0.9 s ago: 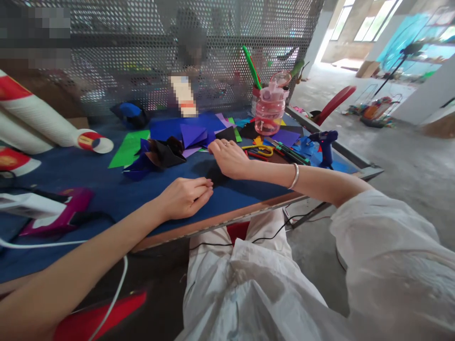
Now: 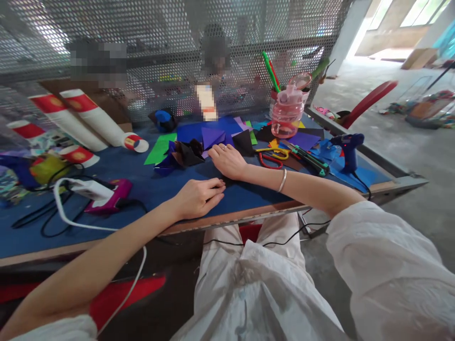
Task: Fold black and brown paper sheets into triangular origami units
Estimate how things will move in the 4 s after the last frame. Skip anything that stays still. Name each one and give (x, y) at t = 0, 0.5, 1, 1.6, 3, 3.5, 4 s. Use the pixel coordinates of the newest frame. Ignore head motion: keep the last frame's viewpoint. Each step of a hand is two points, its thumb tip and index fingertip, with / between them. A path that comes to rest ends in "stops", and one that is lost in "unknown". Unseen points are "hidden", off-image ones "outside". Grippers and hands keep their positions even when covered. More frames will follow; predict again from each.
black paper sheet: (227, 179) (226, 180) (231, 179) (236, 180) (226, 191) (227, 183) (232, 173)
left hand: (222, 195)/(226, 193) (211, 199)/(218, 195) (224, 163)/(227, 162) (236, 158)/(244, 150) (218, 200)/(223, 192) (215, 202)/(219, 194) (210, 205)/(214, 199)
right hand: (212, 157)/(210, 155) (215, 160)/(213, 157) (221, 153)/(221, 151) (223, 152)/(224, 149) (206, 162)/(203, 162) (221, 161)/(216, 159) (243, 157)/(237, 155)

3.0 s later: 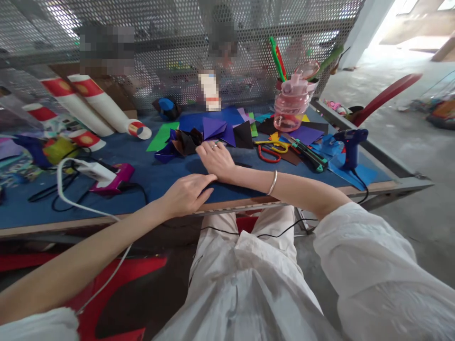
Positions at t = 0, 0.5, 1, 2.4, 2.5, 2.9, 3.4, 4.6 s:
black paper sheet: (222, 181) (223, 173) (229, 164) (219, 169) (214, 159) (209, 150) (207, 141) (208, 138)
left hand: (212, 188)/(218, 181) (209, 191)/(214, 183) (204, 193)/(209, 187) (216, 141)/(214, 143) (214, 137)/(216, 141) (210, 133)/(226, 141) (199, 125)/(212, 127) (211, 141)/(216, 136)
right hand: (204, 151)/(201, 152) (218, 151)/(214, 149) (241, 149)/(236, 147) (225, 160)/(227, 159) (224, 154)/(224, 153) (224, 147)/(222, 154) (222, 152)/(215, 149) (215, 144)/(220, 145)

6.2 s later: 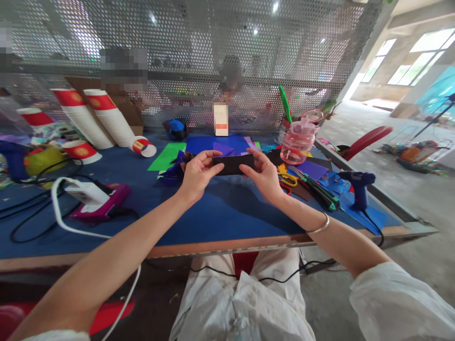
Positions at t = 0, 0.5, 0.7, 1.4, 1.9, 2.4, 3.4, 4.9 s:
black paper sheet: (233, 165) (235, 168) (235, 169) (234, 172) (233, 173) (232, 174) (233, 183) (230, 177)
left hand: (226, 166)/(220, 155) (229, 169)/(227, 160) (230, 169)/(228, 161) (235, 175)/(230, 166) (235, 174)/(227, 171) (235, 173)/(227, 172) (242, 197)/(238, 195) (234, 192)/(232, 190)
right hand: (239, 166)/(246, 156) (241, 163)/(250, 171) (241, 163)/(251, 172) (240, 164)/(251, 174) (240, 164)/(250, 175) (240, 164)/(249, 175) (234, 177)/(242, 181) (231, 188)/(235, 175)

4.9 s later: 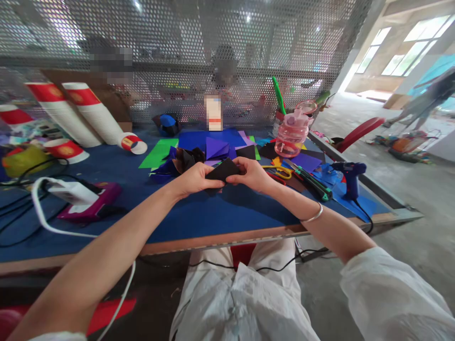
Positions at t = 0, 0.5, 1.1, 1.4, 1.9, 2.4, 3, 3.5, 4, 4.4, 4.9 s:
black paper sheet: (224, 172) (221, 173) (221, 174) (224, 189) (226, 196) (234, 198) (229, 195) (229, 200) stops
left hand: (227, 187)/(226, 186) (227, 186)/(224, 186) (227, 187)/(224, 185) (229, 201)/(224, 200) (226, 201)/(220, 192) (229, 194)/(232, 191) (215, 200)/(223, 193) (203, 216)/(226, 212) (203, 210)/(219, 213) (214, 217)/(229, 217) (211, 221)/(231, 220)
right hand: (225, 183)/(228, 170) (226, 176)/(227, 167) (229, 167)/(223, 160) (223, 173)/(223, 162) (230, 188)/(227, 180) (231, 185)/(228, 181) (235, 184)/(229, 178) (236, 183)/(229, 180) (225, 192)/(227, 191) (223, 195)/(224, 192) (230, 211)/(240, 209)

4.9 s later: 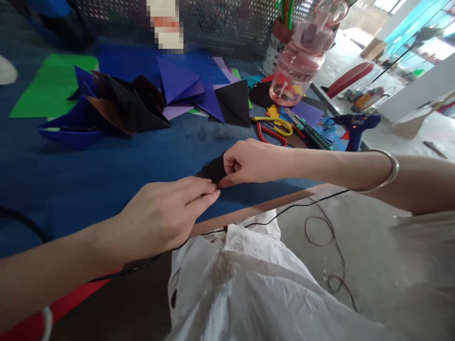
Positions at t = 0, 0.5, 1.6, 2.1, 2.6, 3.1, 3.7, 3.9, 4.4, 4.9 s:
left hand: (193, 203)/(223, 199) (191, 204)/(220, 199) (191, 202)/(219, 197) (190, 201)/(218, 197) (193, 199)/(218, 195) (189, 201)/(218, 197) (197, 192)/(220, 194) (221, 179)/(217, 181) (245, 188)/(217, 193) (238, 195)/(210, 204)
right hand: (219, 185)/(231, 179) (227, 178)/(236, 174) (245, 162)/(255, 161) (226, 178)/(234, 175) (233, 172)/(245, 169) (239, 158)/(247, 158) (223, 175)/(229, 167) stops

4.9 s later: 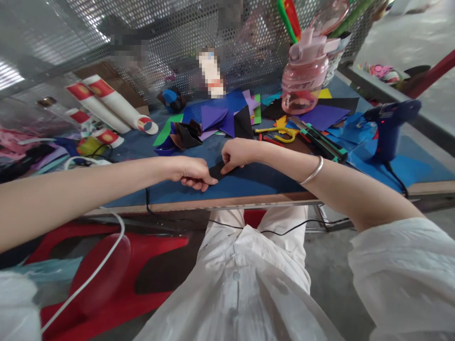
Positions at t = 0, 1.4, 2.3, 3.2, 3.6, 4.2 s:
black paper sheet: (216, 171) (212, 175) (209, 176) (203, 163) (197, 159) (195, 150)
left hand: (223, 189)/(201, 191) (210, 194)/(187, 199) (196, 184)/(182, 191) (201, 146)/(213, 153) (195, 158)/(213, 152) (192, 145)/(206, 133)
right hand: (221, 174)/(228, 170) (222, 174)/(228, 170) (222, 174)/(228, 171) (211, 161)/(207, 160) (205, 156)/(198, 152) (211, 150)/(195, 144)

